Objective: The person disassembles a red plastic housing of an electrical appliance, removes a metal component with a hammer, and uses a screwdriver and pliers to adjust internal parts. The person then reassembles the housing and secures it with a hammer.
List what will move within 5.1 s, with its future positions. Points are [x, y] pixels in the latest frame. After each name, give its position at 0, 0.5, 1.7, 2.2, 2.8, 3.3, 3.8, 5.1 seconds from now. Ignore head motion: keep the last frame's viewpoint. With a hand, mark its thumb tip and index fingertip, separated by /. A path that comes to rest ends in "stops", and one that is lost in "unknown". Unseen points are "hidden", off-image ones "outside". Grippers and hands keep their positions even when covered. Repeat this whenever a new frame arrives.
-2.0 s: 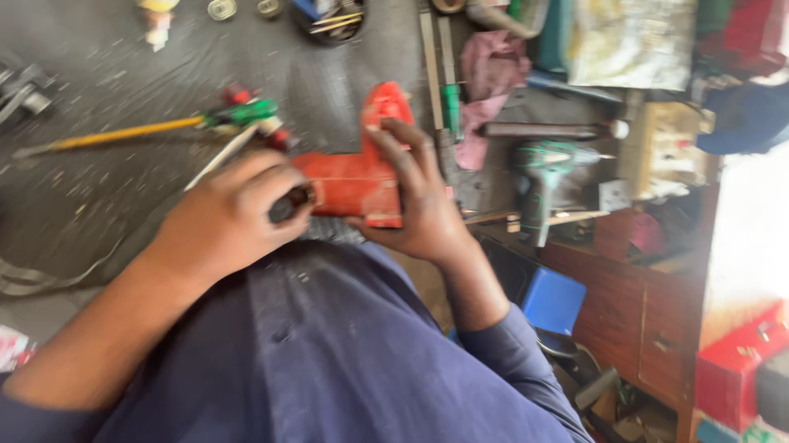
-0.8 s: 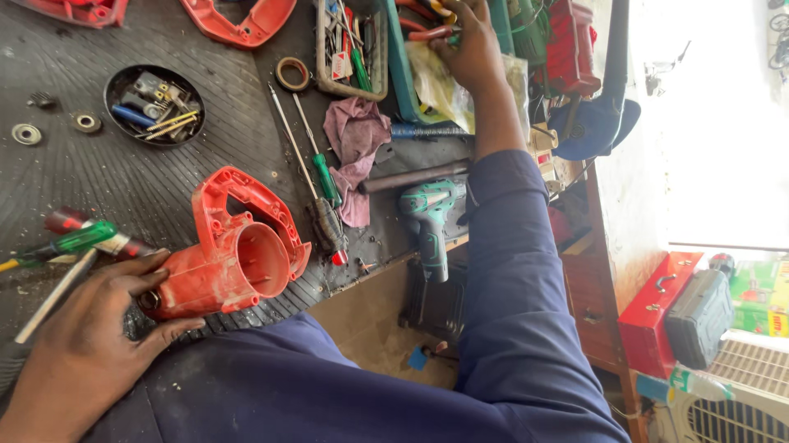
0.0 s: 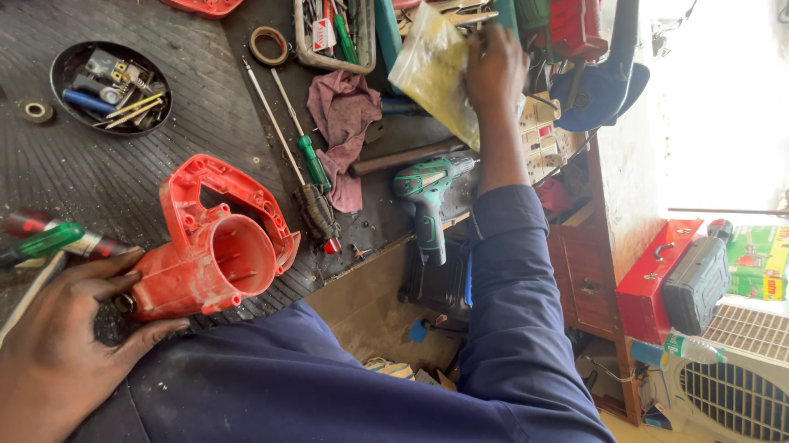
red plastic motor housing: [212, 252] [211, 264] [108, 299] [114, 274] [131, 316] stops
metal locking pliers: hidden hidden outside outside outside outside outside [84, 442]
yellowish clear plastic bag: [441, 74] [447, 104] stops
left hand: [178, 324]/[123, 276] [181, 338]/[135, 259] outside outside/[58, 411] outside/[118, 441] outside outside outside
right hand: [459, 32]/[477, 22] [453, 18]/outside [133, 348]/[148, 308] [215, 288]/[201, 299] [244, 314]/[221, 301] outside outside [80, 419]/[40, 416]

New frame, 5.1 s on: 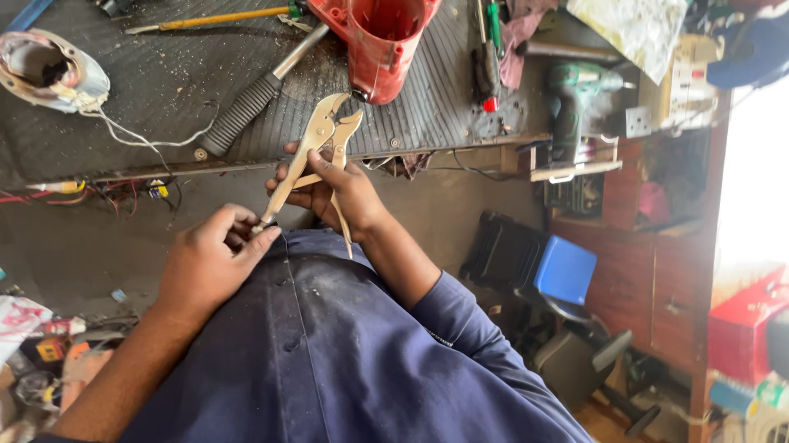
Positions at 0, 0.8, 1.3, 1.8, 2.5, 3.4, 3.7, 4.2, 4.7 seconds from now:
metal locking pliers: [316, 158] [330, 159] [333, 163] [333, 161] [327, 164] [332, 163] [331, 164] [330, 158] [345, 150]
left hand: [286, 222]/[259, 213] [315, 228]/[309, 242] [297, 222]/[306, 236] [301, 223]/[321, 247] [299, 237]/[295, 245] [296, 230]/[319, 248] [311, 237]/[307, 247] [312, 234]/[310, 249] [322, 238]/[315, 250]
right hand: [311, 146]/[282, 141] [327, 155]/[297, 157] [333, 158]/[305, 154] [330, 158]/[304, 159] [326, 155]/[301, 155] [334, 154]/[310, 151] [333, 155]/[309, 155] [332, 148]/[308, 151] [349, 146]/[323, 146]

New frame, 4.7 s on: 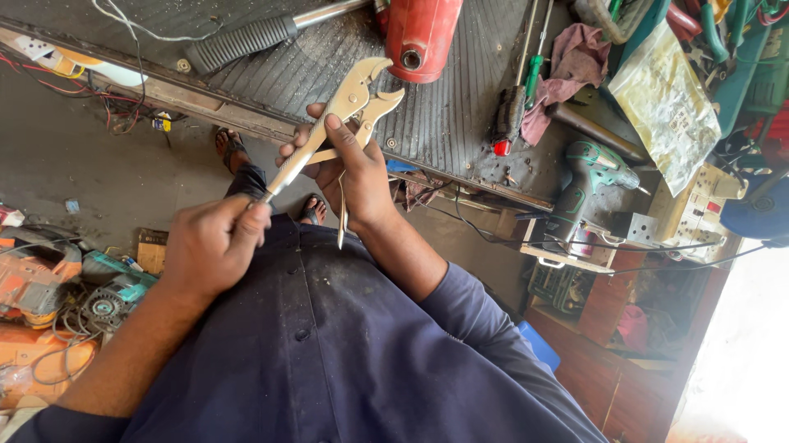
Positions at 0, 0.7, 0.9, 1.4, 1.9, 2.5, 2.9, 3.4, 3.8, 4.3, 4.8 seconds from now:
metal locking pliers: [333, 126] [386, 136] [392, 137] [419, 141] [412, 135] [382, 134] [384, 135] [387, 132] [356, 130] [308, 127] [314, 123]
left hand: [269, 205]/[260, 218] [376, 253]/[347, 243] [391, 252]/[363, 246] [427, 267]/[413, 257] [395, 255]/[386, 247] [373, 253]/[350, 237] [374, 249]/[356, 241] [382, 251]/[363, 244] [338, 238]/[308, 229] [252, 197]/[233, 191] [233, 181]/[251, 214]
right hand: [336, 121]/[311, 111] [383, 129]/[359, 135] [394, 127]/[366, 134] [424, 122]/[395, 138] [414, 121]/[390, 135] [386, 119]/[357, 132] [392, 116]/[360, 129] [393, 115]/[364, 126] [357, 111]/[336, 119] [306, 106]/[288, 110] [309, 110]/[293, 114]

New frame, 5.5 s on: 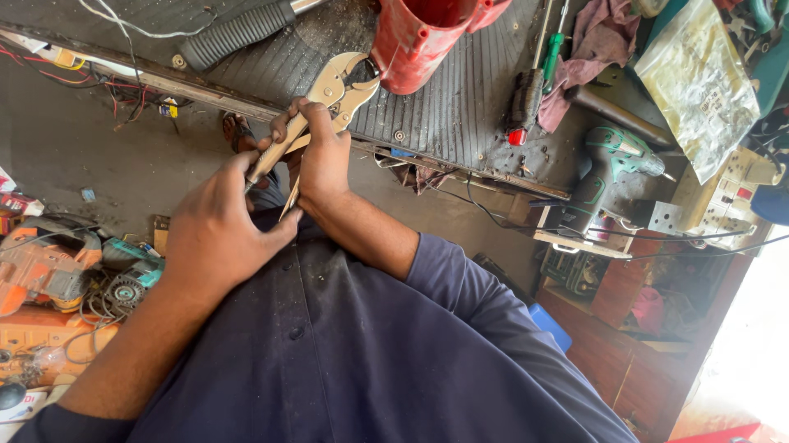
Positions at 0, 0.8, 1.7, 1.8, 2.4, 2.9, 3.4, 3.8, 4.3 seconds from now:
red plastic motor housing: [423, 37] [423, 37] [423, 37] [423, 37] outside [401, 92] [406, 91] [392, 84] [420, 73]
metal locking pliers: [311, 121] [313, 125] [292, 117] [288, 111] outside [346, 13] outside outside outside
left hand: [298, 218]/[254, 154] [282, 218]/[253, 173] [197, 230]/[273, 83] [240, 182]/[250, 53] outside outside outside unknown
right hand: [307, 103]/[292, 110] [293, 111]/[284, 112] [307, 92]/[243, 37] [304, 81]/[235, 26] [396, 56]/outside [398, 115]/outside [405, 111]/outside [399, 107]/outside [435, 98]/outside

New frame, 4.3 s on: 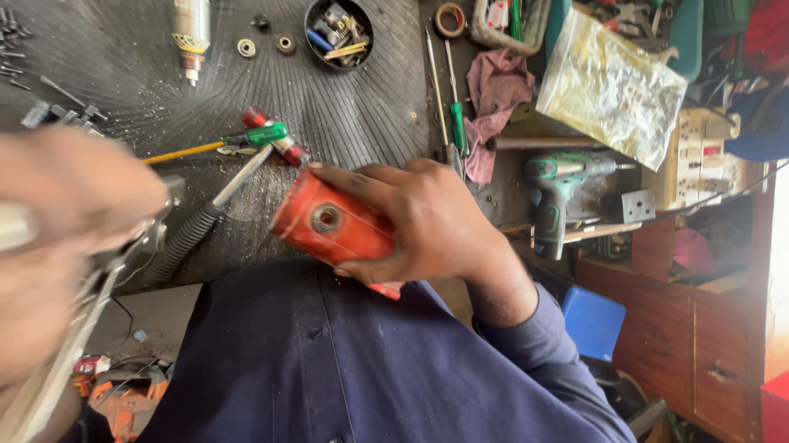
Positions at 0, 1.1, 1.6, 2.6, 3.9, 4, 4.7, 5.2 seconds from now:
red plastic motor housing: [339, 228] [370, 115] [444, 140] [454, 94] [452, 100] [447, 113] [445, 117] [428, 105]
metal locking pliers: [92, 289] [202, 163] stops
red-faced mallet with black grip: [228, 194] [228, 194] [221, 187] [286, 392] [302, 303] [225, 386] [252, 199] [346, 217]
left hand: [100, 242]/[122, 236] [355, 243]/[245, 125] [208, 245]/[175, 212] [268, 347]/[279, 310] [289, 289]/[281, 264] [278, 314]/[271, 304] [253, 263]/[251, 257] [300, 266]/[285, 248]
right hand: [346, 273]/[319, 165] [394, 247]/[399, 136] [441, 223]/[402, 141] [484, 149]/[439, 80] [488, 139]/[445, 82] [485, 143]/[448, 88] [481, 148]/[437, 97] [460, 138]/[426, 108]

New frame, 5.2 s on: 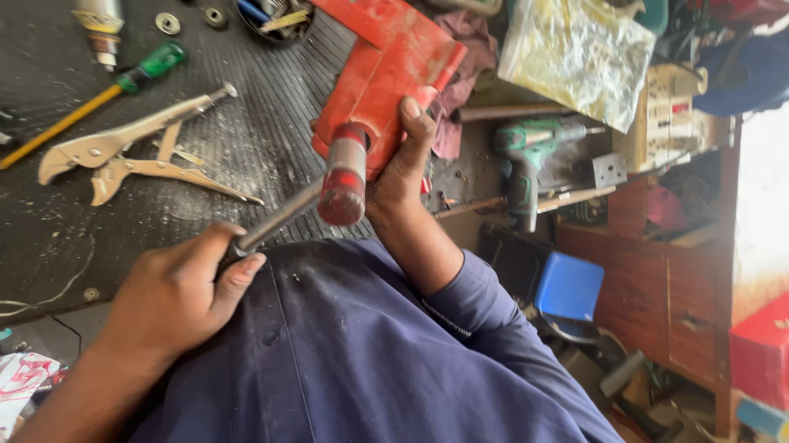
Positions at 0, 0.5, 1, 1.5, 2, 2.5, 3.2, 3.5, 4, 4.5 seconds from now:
red plastic motor housing: [385, 76] [411, 94] [364, 101] [369, 71] [389, 66] [393, 65] [378, 98] [379, 101] [400, 126] [390, 234]
red-faced mallet with black grip: [296, 207] [160, 181] [228, 216] [260, 254] [261, 221] [178, 440] [278, 250] [274, 252] [222, 184] [267, 172]
left hand: [252, 263]/[234, 246] [186, 257]/[198, 257] [224, 274]/[221, 260] [239, 289]/[229, 261] [230, 293]/[217, 277] [246, 319]/[228, 298] [240, 299]/[230, 278] [227, 301]/[219, 281] [213, 251]/[195, 208] [267, 259]/[274, 218]
right hand: [415, 111]/[379, 80] [484, 137]/[379, 37] [430, 135]/[352, 78] [434, 100]/[331, 53] [442, 121]/[327, 49] [456, 112]/[348, 34] [433, 129]/[328, 79] [440, 133]/[333, 77] [455, 147]/[364, 94] [432, 256]/[387, 204]

